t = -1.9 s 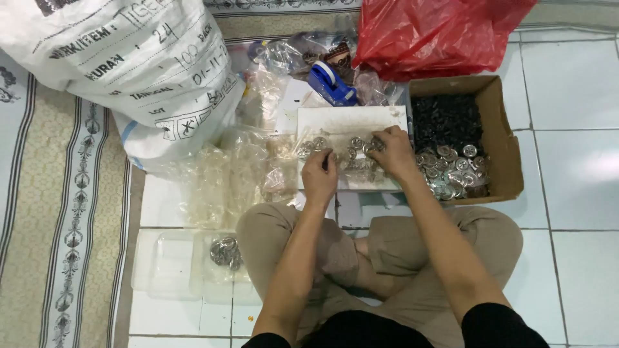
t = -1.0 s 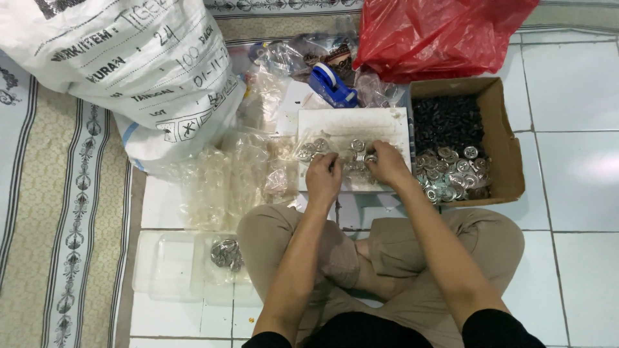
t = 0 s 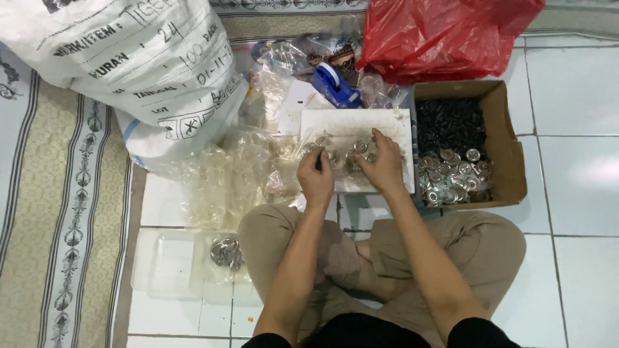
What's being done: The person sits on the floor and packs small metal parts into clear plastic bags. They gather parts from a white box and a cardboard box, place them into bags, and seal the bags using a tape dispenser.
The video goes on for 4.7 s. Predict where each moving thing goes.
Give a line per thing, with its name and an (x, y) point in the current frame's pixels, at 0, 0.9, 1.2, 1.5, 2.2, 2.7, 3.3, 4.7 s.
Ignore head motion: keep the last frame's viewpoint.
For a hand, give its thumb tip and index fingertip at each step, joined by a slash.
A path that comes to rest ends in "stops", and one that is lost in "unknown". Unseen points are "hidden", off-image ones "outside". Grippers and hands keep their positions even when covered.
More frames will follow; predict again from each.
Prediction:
clear plastic bag of metal parts: (313, 151) (313, 150) (315, 149) (314, 147) (315, 151) (316, 151) (342, 145) (355, 151)
bunch of round metal parts: (360, 153) (362, 158) (346, 157) (372, 157) (367, 161) hidden hidden hidden
left hand: (324, 153)/(325, 149) (334, 157)/(334, 153) (334, 157)/(335, 152) (329, 154)/(331, 150) (338, 159)/(339, 155) (343, 163)/(345, 158) (332, 144)/(334, 133) (357, 180)/(348, 146)
right hand: (354, 156)/(372, 131) (358, 158)/(373, 137) (335, 158)/(354, 135) (366, 162)/(379, 134) (366, 169)/(368, 133) (347, 159)/(358, 136) (357, 142)/(352, 125) (365, 195)/(354, 184)

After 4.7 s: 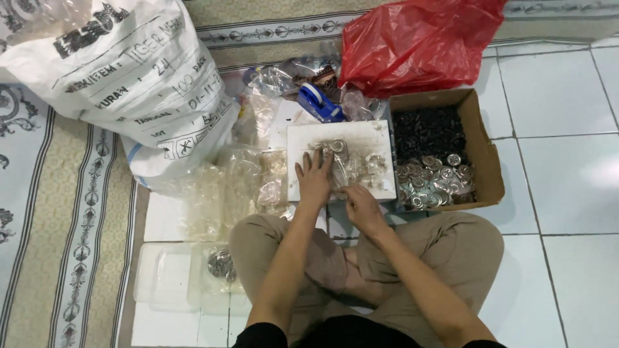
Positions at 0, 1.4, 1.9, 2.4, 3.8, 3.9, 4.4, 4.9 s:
left hand: (341, 187)/(331, 155) (339, 225)/(331, 184) (328, 194)/(329, 187) (331, 203)/(330, 194) (358, 199)/(344, 177) (356, 198)/(344, 174) (358, 202)/(345, 174) (356, 204)/(344, 178)
right hand: (348, 200)/(337, 190) (352, 223)/(347, 184) (351, 190)/(351, 179) (351, 195)/(347, 186) (342, 106)/(342, 94) (334, 102)/(335, 89) (331, 104)/(331, 89) (342, 113)/(349, 103)

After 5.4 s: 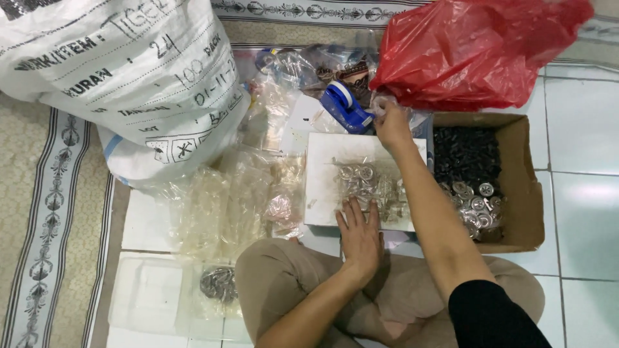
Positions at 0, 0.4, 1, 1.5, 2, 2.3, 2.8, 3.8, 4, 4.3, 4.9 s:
clear plastic bag of metal parts: (358, 181) (359, 182) (359, 182) (358, 184) (372, 188) (375, 205) (375, 196) (375, 203) (377, 202) (363, 197) (273, 238)
strip of clear tape: (375, 113) (388, 147) (373, 185) hidden hidden hidden hidden hidden hidden hidden hidden
left hand: (379, 235)/(371, 204) (380, 235)/(372, 203) (376, 231)/(368, 206) (371, 228)/(369, 206) (366, 210)/(368, 203) (346, 194)/(355, 197) (352, 200)/(348, 190) (373, 218)/(364, 190) (373, 217)/(361, 189) (348, 198)/(340, 193) (256, 265)/(234, 248)
right hand: (375, 121)/(379, 103) (380, 161)/(391, 135) (365, 195)/(380, 170) (361, 199)/(395, 173) (397, 201)/(410, 175) (384, 213)/(383, 199) (395, 194)/(395, 193) (364, 224)/(375, 190) (375, 215)/(383, 186) (380, 191)/(386, 184) (292, 204)/(291, 200)

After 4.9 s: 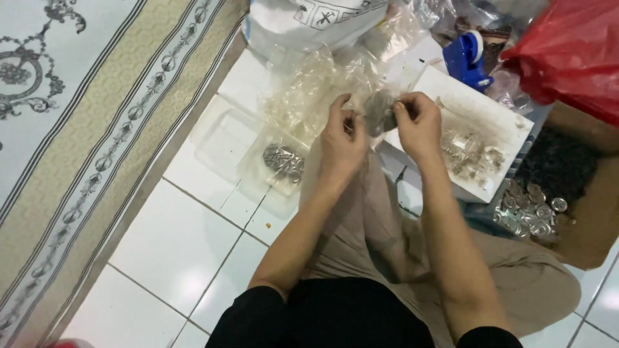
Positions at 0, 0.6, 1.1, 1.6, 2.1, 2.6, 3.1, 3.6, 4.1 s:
clear plastic bag of metal parts: (378, 113) (272, 156) (270, 154) (278, 157) (287, 161) stops
handful of round metal parts: hidden hidden hidden hidden hidden (506, 192) (518, 191) (528, 194) (481, 156)
left hand: (361, 121)/(351, 97) (260, 172)/(238, 157) (283, 187)/(274, 167) (282, 179)/(277, 162) (430, 165)/(435, 149) (492, 183)/(497, 177) (500, 187)/(501, 186) (538, 196)/(544, 189) (489, 159)/(491, 147)
right hand: (398, 103)/(399, 100) (282, 143)/(282, 136) (282, 166)/(286, 166) (266, 150)/(256, 139) (539, 206)/(547, 204) (528, 211)/(523, 205) (534, 207)/(534, 197) (538, 198)/(536, 193) (488, 159)/(492, 157)

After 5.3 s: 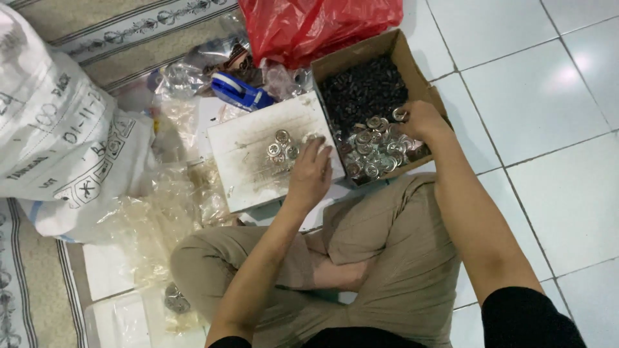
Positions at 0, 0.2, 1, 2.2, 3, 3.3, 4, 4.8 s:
handful of round metal parts: (399, 115) (400, 116) (394, 121) (289, 142) stops
left hand: (328, 161)/(331, 148) (371, 158)/(372, 142) (384, 137)/(389, 129) (273, 160)/(265, 144) (325, 157)/(324, 143) (377, 163)/(373, 167) (390, 159)/(382, 143) (391, 153)/(394, 148)
right hand: (397, 127)/(398, 116) (397, 131)/(401, 118) (401, 130)/(400, 122) (297, 145)/(289, 127) (376, 132)/(377, 118) (395, 158)/(403, 146) (397, 146)/(403, 141) (398, 149)/(395, 139)

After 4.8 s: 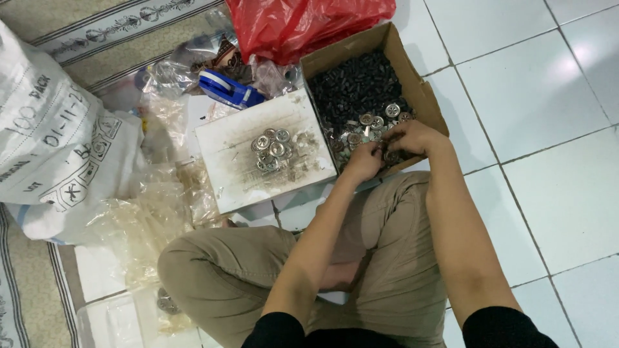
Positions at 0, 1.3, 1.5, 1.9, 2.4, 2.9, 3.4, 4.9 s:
handful of round metal parts: (386, 151) (272, 147) (269, 146) (271, 149) (273, 146) (265, 155) (265, 160) (261, 162)
empty clear plastic bag: hidden hidden hidden hidden hidden hidden (164, 217) (114, 241)
left hand: (379, 150)/(383, 146) (260, 148)/(258, 142) (260, 153)/(252, 142) (251, 144)/(243, 133) (278, 153)/(263, 131) (243, 169)/(232, 156) (196, 190)/(192, 187) (127, 244)/(81, 246)
right hand: (386, 147)/(384, 137) (277, 142)/(275, 132) (279, 144)/(274, 135) (283, 145)/(280, 128) (283, 162)/(270, 136) (280, 168)/(283, 128) (275, 173)/(281, 135) (269, 172)/(277, 138)

